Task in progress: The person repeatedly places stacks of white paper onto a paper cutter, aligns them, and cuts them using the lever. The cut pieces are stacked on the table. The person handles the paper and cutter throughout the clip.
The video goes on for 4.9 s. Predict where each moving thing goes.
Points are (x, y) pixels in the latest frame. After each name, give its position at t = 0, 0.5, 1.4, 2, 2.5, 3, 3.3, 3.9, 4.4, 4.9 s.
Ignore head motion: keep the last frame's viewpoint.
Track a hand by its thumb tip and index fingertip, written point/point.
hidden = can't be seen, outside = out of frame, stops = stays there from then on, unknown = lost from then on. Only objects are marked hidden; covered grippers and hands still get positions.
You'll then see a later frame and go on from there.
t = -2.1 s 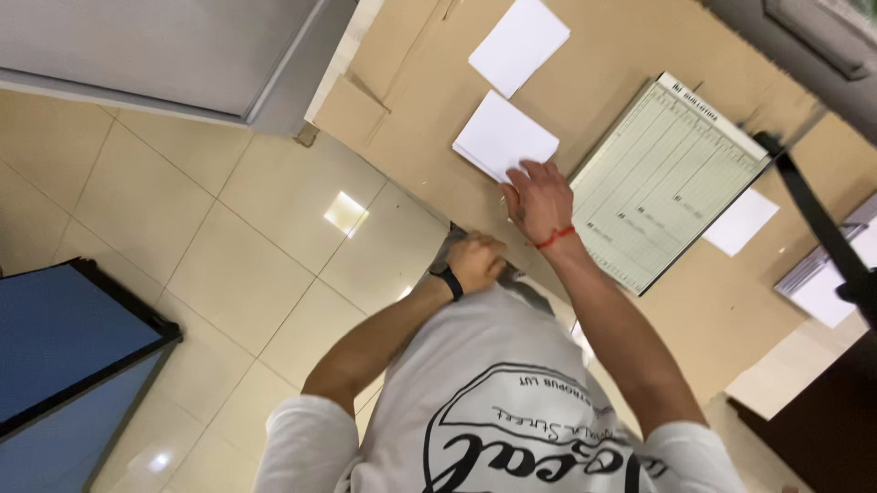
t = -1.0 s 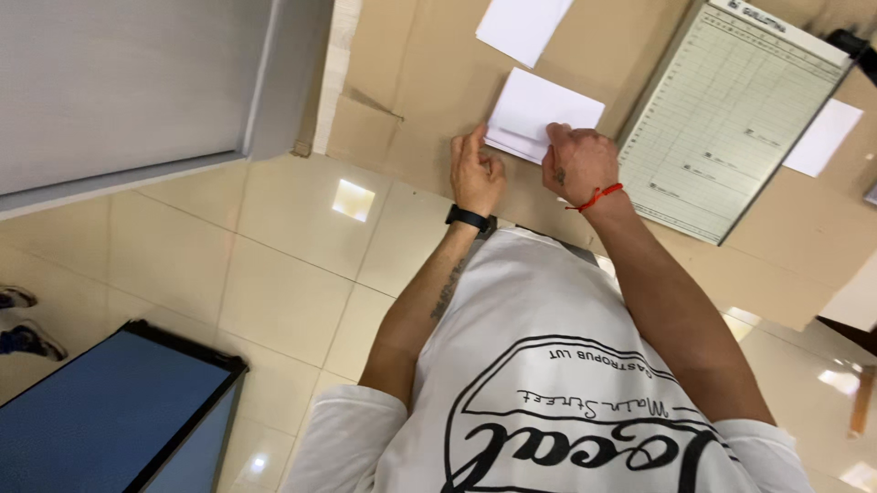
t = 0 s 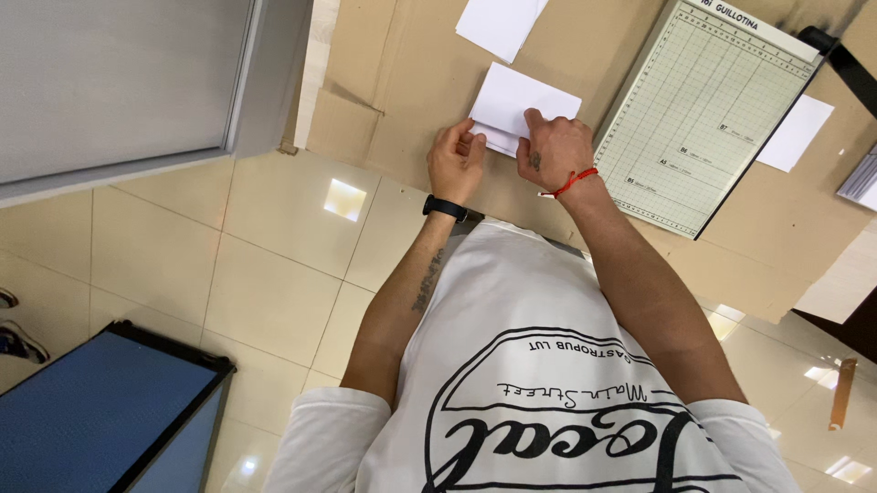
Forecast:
thin bunch of white paper: (525, 105) (525, 112) (727, 192) (729, 175) (722, 205) (785, 160) (819, 120) (819, 110) (816, 113) (844, 119)
left hand: (479, 140)/(471, 117) (478, 117)/(476, 112) (672, 160)/(694, 161) (668, 151)/(673, 158) (691, 163)/(678, 168) (757, 192)/(801, 179) (767, 134)/(801, 112) (761, 124)/(792, 94) (772, 126)/(799, 99) (779, 135)/(806, 106)
right hand: (524, 145)/(531, 131) (530, 154)/(546, 129) (754, 204)/(758, 195) (745, 187)/(744, 184) (744, 207)/(746, 198) (749, 188)/(745, 204) (785, 151)/(772, 170) (785, 145)/(776, 149) (778, 147)/(768, 158) (808, 179)/(798, 182)

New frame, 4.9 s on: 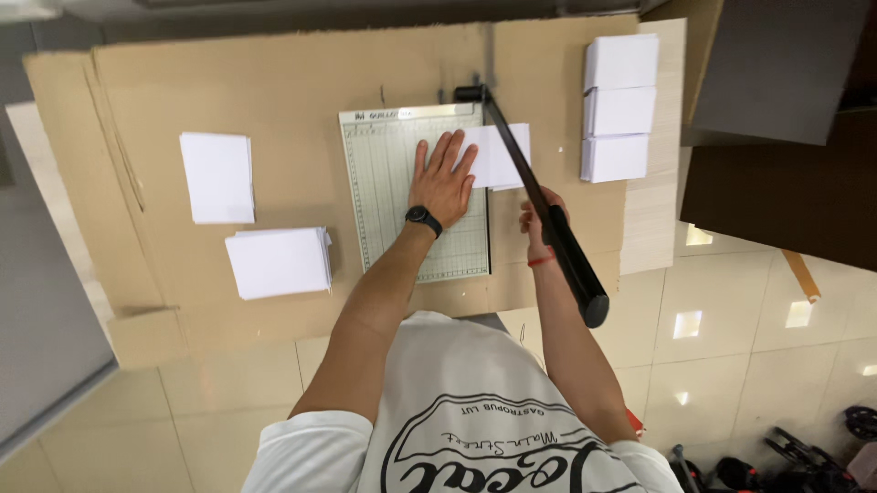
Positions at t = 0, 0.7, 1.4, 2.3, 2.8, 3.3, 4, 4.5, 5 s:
black paper cutter lever: (541, 205) (499, 223) (489, 214) (523, 221) stops
thin bunch of white paper: (491, 156) (488, 157) (482, 164) (476, 166) (501, 162) (503, 171) stops
left hand: (477, 174)/(480, 145) (474, 178)/(476, 149) (477, 178)/(479, 149) (472, 183)/(476, 151) (469, 206)/(458, 170) (398, 281)/(379, 257) (288, 314)/(273, 307) (266, 310)/(235, 297) (258, 309)/(237, 296)
right hand: (530, 187)/(534, 187) (500, 320)/(512, 309) (485, 313)/(489, 311) (528, 277)/(502, 256) (513, 173)/(521, 174) (401, 265)/(406, 266) (308, 290)/(288, 270) (299, 290)/(287, 273) (291, 293)/(280, 279)

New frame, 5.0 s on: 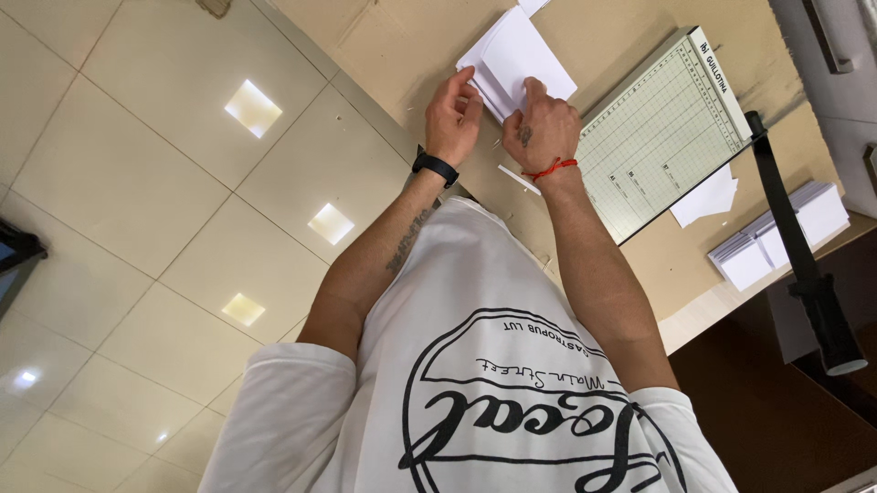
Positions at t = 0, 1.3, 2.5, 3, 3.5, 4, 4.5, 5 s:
black paper cutter lever: (798, 246) (798, 246) (798, 246) (798, 246) (798, 246) (798, 246) (798, 246) (659, 240)
thin bunch of white paper: (523, 62) (629, 213) (608, 240) (702, 194) (712, 187) (716, 190) stops
left hand: (475, 97)/(473, 65) (606, 188)/(623, 187) (627, 224)/(622, 226) (668, 206)/(691, 194) (687, 190)/(716, 173) (689, 194)/(716, 174) (687, 198)/(715, 180) (683, 198)/(708, 179)
right hand: (520, 118)/(527, 96) (636, 234)/(648, 225) (614, 239)/(617, 240) (677, 209)/(664, 220) (693, 204)/(685, 220) (700, 208)/(693, 219) (866, 325)/(841, 298) (600, 308)/(604, 309)

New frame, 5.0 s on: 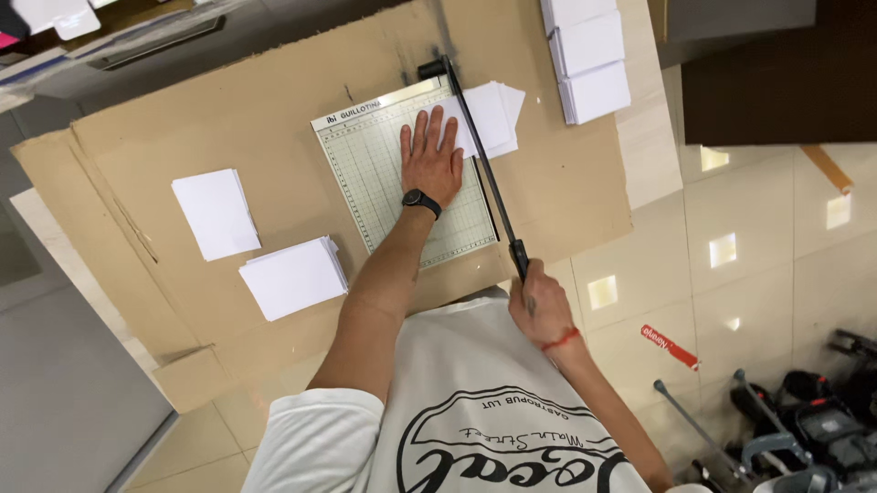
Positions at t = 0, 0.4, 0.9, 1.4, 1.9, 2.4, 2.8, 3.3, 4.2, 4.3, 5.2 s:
black paper cutter lever: (493, 185) (492, 184) (505, 189) (510, 171) stops
thin bunch of white paper: (470, 120) (474, 121) (463, 127) (460, 127) (471, 123) (488, 124) stops
thin bunch of white paper: hidden hidden hidden hidden hidden hidden (277, 287) (267, 290) (261, 299) (267, 291) (442, 232)
left hand: (462, 148)/(455, 117) (468, 147)/(460, 115) (471, 148)/(463, 117) (466, 144)/(460, 112) (462, 162)/(452, 129) (410, 263)/(397, 243) (361, 327)/(353, 316) (296, 330)/(273, 322) (247, 326)/(255, 317) (262, 304)/(264, 302) (409, 235)/(410, 238)
right hand: (516, 288)/(527, 275) (512, 282)/(517, 282) (522, 291)/(531, 291) (495, 192)/(495, 185) (496, 128)/(501, 131) (385, 257)/(390, 259) (319, 309)/(313, 300) (311, 305)/(296, 294) (303, 316)/(288, 303) (304, 320)/(285, 303) (471, 226)/(469, 218)

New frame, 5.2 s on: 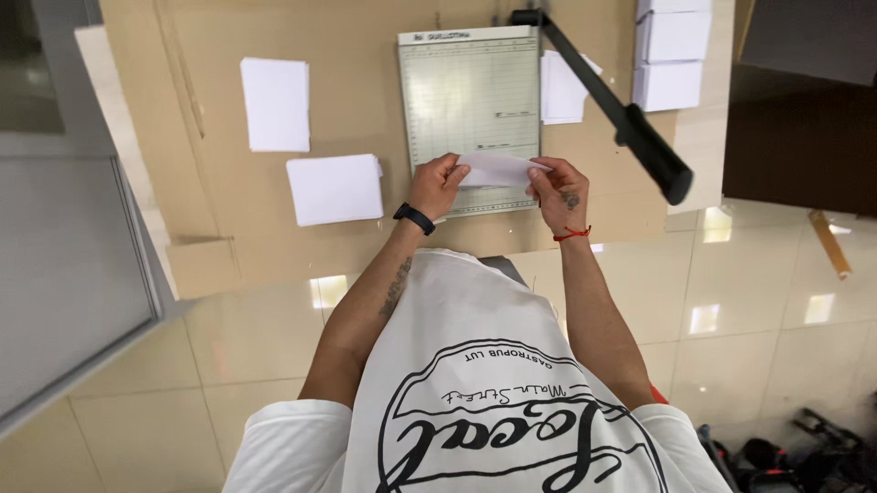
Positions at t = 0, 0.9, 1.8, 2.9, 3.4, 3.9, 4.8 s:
black paper cutter lever: (614, 110) (614, 110) (614, 110) (541, 154) (594, 141) (599, 106) (599, 106)
thin bunch of white paper: (499, 170) (546, 90) (546, 86) (546, 89) (541, 87) (532, 90) (559, 95)
left hand: (465, 165)/(464, 171) (521, 101)/(532, 77) (534, 104)/(535, 72) (541, 109)/(544, 79) (543, 105)/(549, 76) (539, 103)/(542, 76) (471, 191)/(460, 164)
right hand: (531, 169)/(532, 159) (571, 96)/(573, 104) (588, 92)/(584, 95) (538, 254)/(540, 255) (589, 238)/(586, 234) (531, 144)/(537, 119) (508, 172)/(509, 176)

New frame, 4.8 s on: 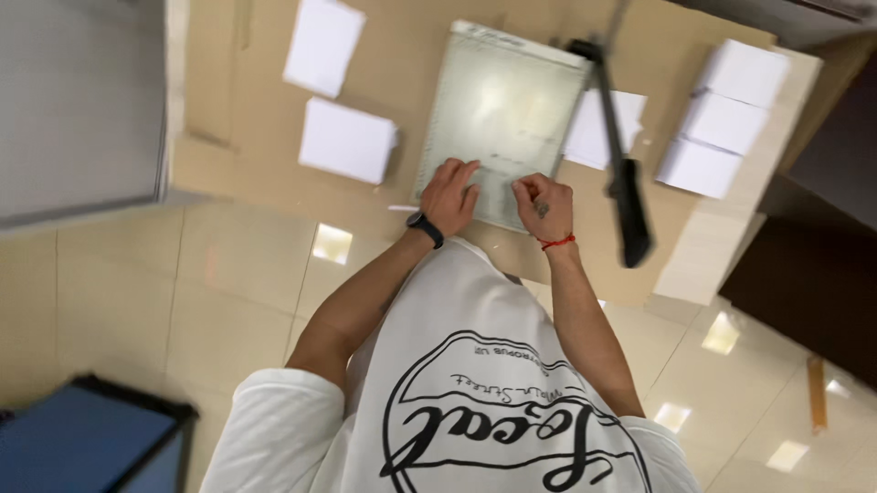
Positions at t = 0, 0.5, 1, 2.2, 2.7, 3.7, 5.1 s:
thin bunch of white paper: hidden (335, 139) (320, 136) (317, 136) (318, 135) (316, 135) (531, 164)
left hand: (475, 187)/(475, 158) (392, 227)/(395, 214) (336, 188)/(317, 169) (327, 162)/(338, 166) (326, 162)/(337, 161) (324, 162)/(331, 155) (506, 196)/(500, 206)
right hand: (516, 183)/(515, 187) (364, 186)/(361, 175) (353, 171)/(341, 150) (348, 168)/(351, 139) (350, 169)/(354, 140) (349, 167)/(350, 144) (561, 184)/(561, 185)

